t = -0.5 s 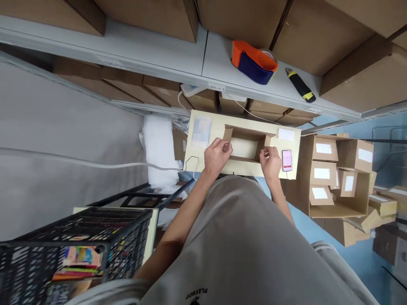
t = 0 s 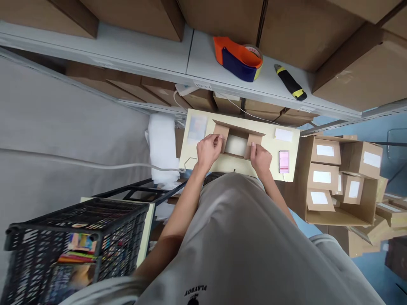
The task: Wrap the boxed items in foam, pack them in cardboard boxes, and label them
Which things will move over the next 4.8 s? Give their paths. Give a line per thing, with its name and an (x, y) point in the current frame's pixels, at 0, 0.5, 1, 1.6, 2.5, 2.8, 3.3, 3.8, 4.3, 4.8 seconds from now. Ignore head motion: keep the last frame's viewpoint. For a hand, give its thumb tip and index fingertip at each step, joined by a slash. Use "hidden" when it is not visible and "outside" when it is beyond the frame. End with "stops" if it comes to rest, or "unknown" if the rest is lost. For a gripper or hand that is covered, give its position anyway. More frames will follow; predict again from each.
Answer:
small brown cardboard box: (237, 142) (235, 148) (223, 145) (224, 151) (227, 154) (223, 154) (172, 177) stops
orange and blue tape dispenser: (238, 59) (238, 59) (238, 59) (238, 59) (238, 59) (238, 59) (238, 59) (226, 60) (221, 130) (220, 142)
left hand: (221, 136)/(222, 138) (228, 136)/(224, 133) (228, 139)/(223, 133) (232, 147)/(226, 134) (234, 147)/(227, 133) (234, 148)/(227, 132) (231, 131)/(232, 120) (215, 106)/(216, 99) (213, 146)/(214, 143) (191, 140)/(197, 134)
right hand: (251, 143)/(251, 151) (260, 140)/(259, 148) (254, 138)/(255, 134) (254, 143)/(257, 140) (253, 140)/(256, 138) (253, 141)/(256, 138) (247, 105)/(252, 91) (231, 81)/(237, 75) (213, 146)/(217, 139) (215, 155)/(219, 148)

